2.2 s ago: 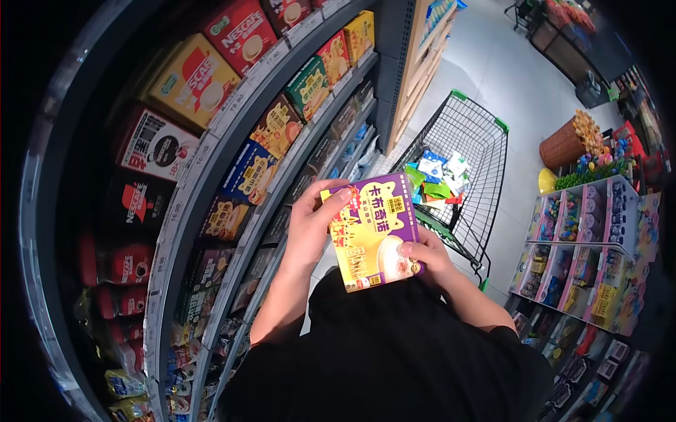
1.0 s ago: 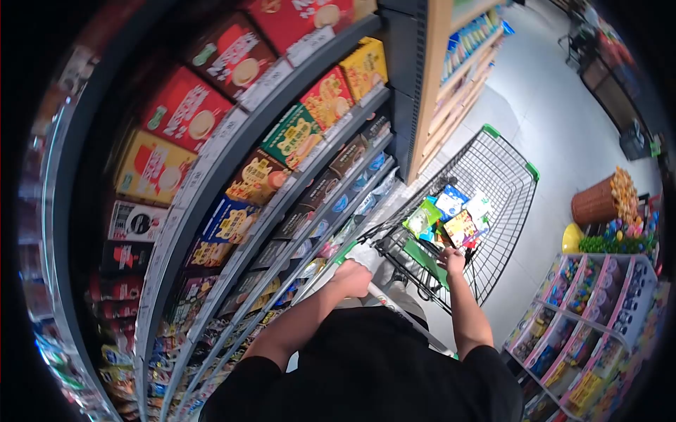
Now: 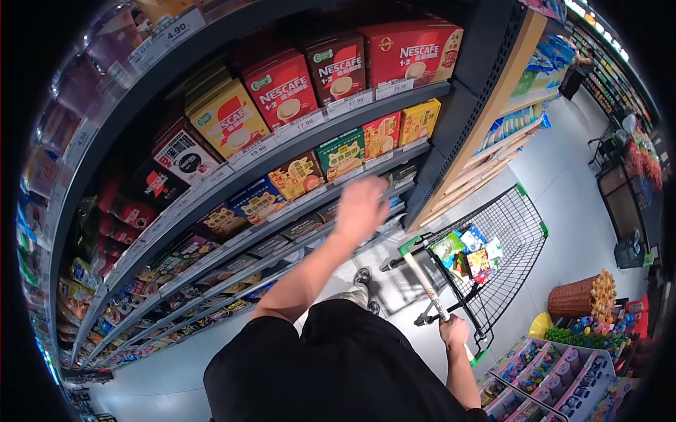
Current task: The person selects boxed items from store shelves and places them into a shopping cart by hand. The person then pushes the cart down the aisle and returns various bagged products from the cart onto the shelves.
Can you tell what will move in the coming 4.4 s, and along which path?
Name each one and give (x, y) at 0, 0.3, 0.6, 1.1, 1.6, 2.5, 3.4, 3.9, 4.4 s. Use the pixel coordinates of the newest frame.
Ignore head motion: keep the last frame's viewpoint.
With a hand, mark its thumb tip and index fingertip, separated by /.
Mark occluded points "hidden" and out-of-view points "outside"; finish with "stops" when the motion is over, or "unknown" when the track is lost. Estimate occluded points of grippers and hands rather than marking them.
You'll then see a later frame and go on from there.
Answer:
wire shopping cart with green trim: (477, 258) (485, 253) (487, 249) (502, 242) (502, 242) (502, 242) (502, 242) (495, 248) (496, 244)
green and yellow latte box: (341, 154) (341, 154) (357, 148) (361, 153) (432, 199) (476, 240) (495, 234) (490, 265) (494, 240)
left hand: (388, 205)/(383, 185) (345, 159)/(329, 138) (344, 158)/(338, 145) (349, 160)/(354, 144) (423, 156)/(416, 148) (497, 189)/(495, 190) (492, 211)/(493, 214) (460, 274)/(461, 260) (443, 273)/(439, 269)
right hand: (442, 319)/(448, 323) (456, 311)/(461, 314) (457, 308)/(467, 311) (450, 238)/(455, 235) (460, 201)/(452, 189) (514, 240)/(489, 230) (543, 236)/(537, 230) (509, 267)/(501, 267) (508, 239)/(503, 242)

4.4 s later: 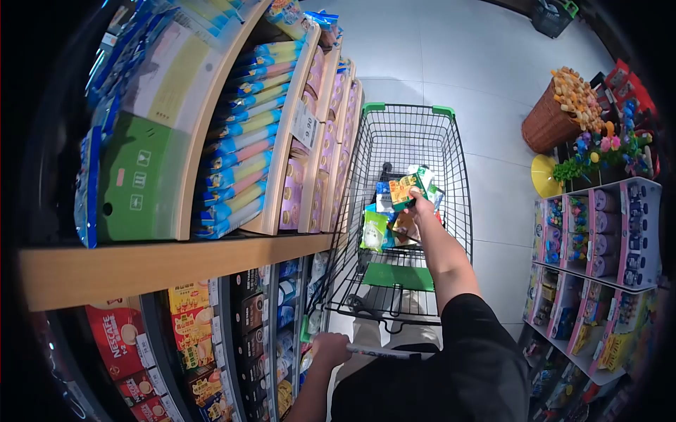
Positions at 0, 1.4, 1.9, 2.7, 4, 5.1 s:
wire shopping cart with green trim: (401, 216) (377, 300) (364, 367) outside outside outside
green and yellow latte box: (407, 191) (353, 358) stops
left hand: (348, 350)/(344, 347) (331, 389)/(330, 384) (329, 421)/(328, 418) outside outside outside
right hand: (412, 189)/(412, 195) (394, 399)/(407, 393) outside outside outside outside

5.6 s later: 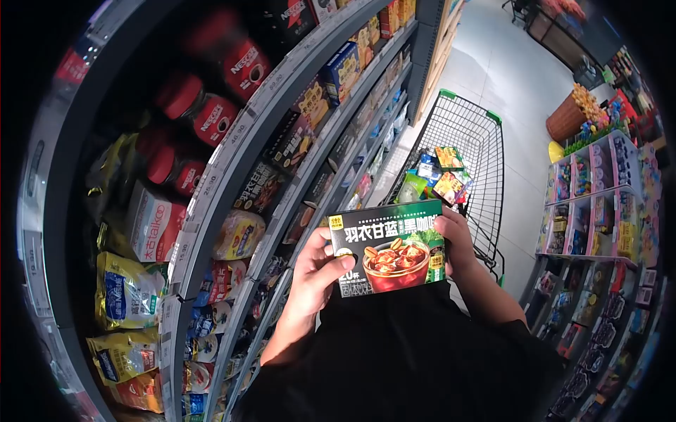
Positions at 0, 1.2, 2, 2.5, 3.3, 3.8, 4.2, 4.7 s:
wire shopping cart with green trim: (454, 174) (457, 160) (468, 144) (482, 123) (484, 105) (487, 90) (499, 85) (499, 85)
green and black kale coffee box: (388, 248) (455, 178) (494, 117) stops
blue and yellow coffee box: (340, 72) (340, 72) (340, 72) (340, 72) (347, 69) (361, 62) (418, 57) (474, 74)
left hand: (349, 259)/(345, 233) (396, 247)/(389, 243) (421, 198)/(416, 194) (433, 149)/(434, 142) (349, 71)/(330, 62) (365, 62)/(358, 44) (414, 30)/(396, 25) (446, 27)/(444, 26)
right hand: (435, 222)/(416, 213) (451, 193)/(447, 195) (474, 221)/(479, 222) (489, 182)/(491, 184) (499, 147)/(505, 150) (494, 109)/(500, 112) (446, 53)/(425, 36) (500, 51)/(476, 49)

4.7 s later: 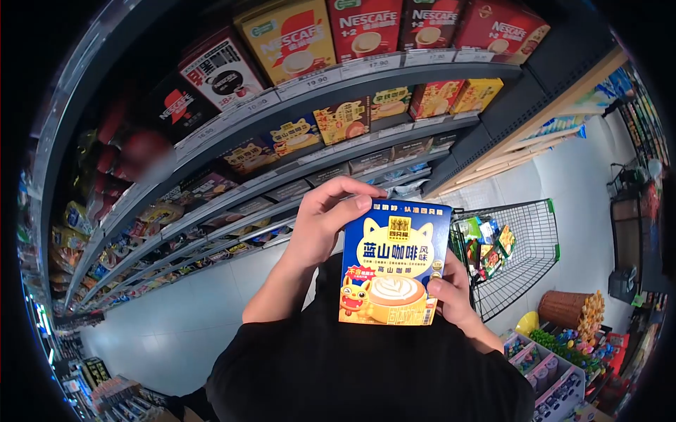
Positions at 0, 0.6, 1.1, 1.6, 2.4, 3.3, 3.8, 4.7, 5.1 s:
wire shopping cart with green trim: (501, 251) (501, 251) (501, 251) (501, 251) (515, 257) (523, 245) (498, 252) (407, 283) (343, 314)
blue and yellow coffee box: (394, 262) (419, 262) (446, 246) (435, 285) (500, 272) (481, 243) stops
left hand: (366, 201)/(375, 194) (435, 219)/(439, 213) (433, 211)/(438, 198) (404, 261)/(426, 238) (437, 273)/(458, 261) (435, 267)/(432, 263) (421, 254)/(421, 249) (333, 280)/(335, 276) (280, 302)/(282, 296)
right hand: (428, 283)/(415, 246) (486, 257)/(437, 245) (509, 284)/(473, 245) (491, 314)/(476, 271) (513, 293)/(507, 287) (502, 254)/(497, 254) (447, 315)/(455, 317) (368, 348)/(373, 353) (318, 364)/(323, 368)

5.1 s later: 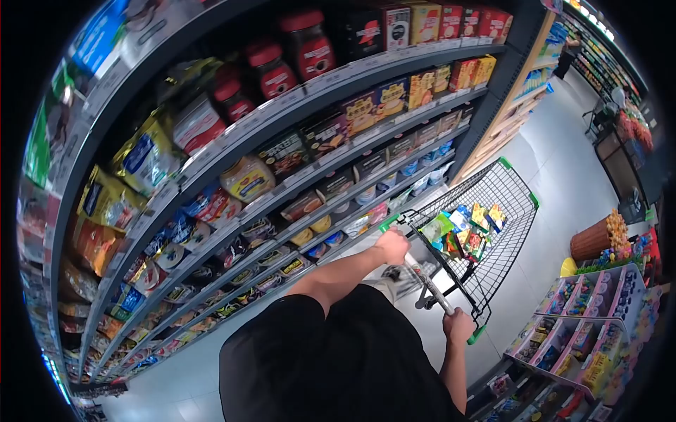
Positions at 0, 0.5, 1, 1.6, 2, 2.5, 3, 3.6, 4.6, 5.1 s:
wire shopping cart with green trim: (465, 237) (436, 262) (421, 267) (442, 248) (465, 229) (472, 217) stops
black and purple coffee box: (325, 134) (325, 134) (325, 134) (325, 134) (325, 134) (325, 134) (325, 134) (336, 146) (343, 225) (342, 228)
left hand: (398, 257)/(398, 251) (349, 294)/(351, 290) (328, 297)/(330, 295) (357, 274)/(356, 272) (386, 250)/(388, 247) (388, 243)/(397, 230) (320, 202)/(319, 197) (319, 172)/(307, 144) (314, 186)/(350, 174) (331, 186)/(348, 174)
right hand: (450, 313)/(454, 317) (403, 351)/(409, 355) (380, 358)/(387, 361) (406, 338)/(412, 341) (435, 313)/(440, 316) (379, 156)/(403, 131) (309, 140)/(342, 105) (302, 154)/(344, 109) (353, 214)/(333, 222) (365, 221)/(353, 210)

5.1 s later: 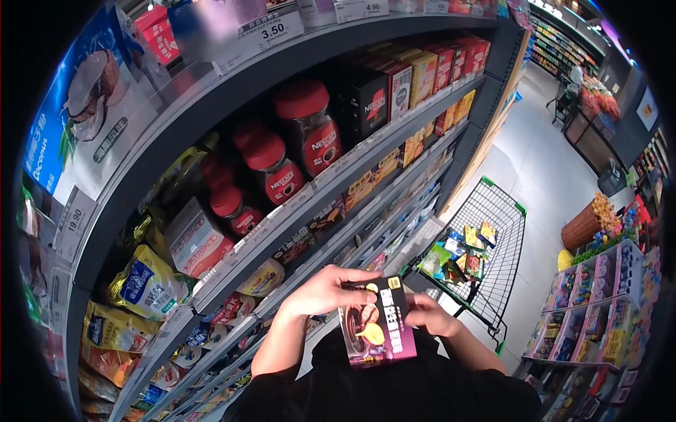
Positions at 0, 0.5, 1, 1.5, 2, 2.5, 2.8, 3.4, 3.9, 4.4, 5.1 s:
wire shopping cart with green trim: (470, 258) (470, 258) (470, 258) (475, 254) (474, 252) (470, 262) (464, 273) (439, 304) (415, 338) (381, 368) (330, 396)
black and purple coffee box: (377, 321) (386, 321) (436, 281) (467, 282) (425, 262) stops
left hand: (370, 297)/(380, 277) (374, 277)/(390, 270) (427, 277)/(424, 276) (432, 316)/(420, 308) (425, 306)/(419, 298) (411, 306)/(406, 301) (397, 317)/(394, 311) (350, 355)/(350, 349) (318, 394)/(317, 387) (280, 412)/(279, 406) outside/(233, 421)
right hand: (404, 318)/(387, 305) (415, 320)/(391, 305) (456, 280)/(450, 281) (475, 281)/(473, 283) (470, 267)/(470, 267) (464, 350)/(475, 347) (458, 365)/(462, 366) (415, 405)/(420, 405) outside outside outside

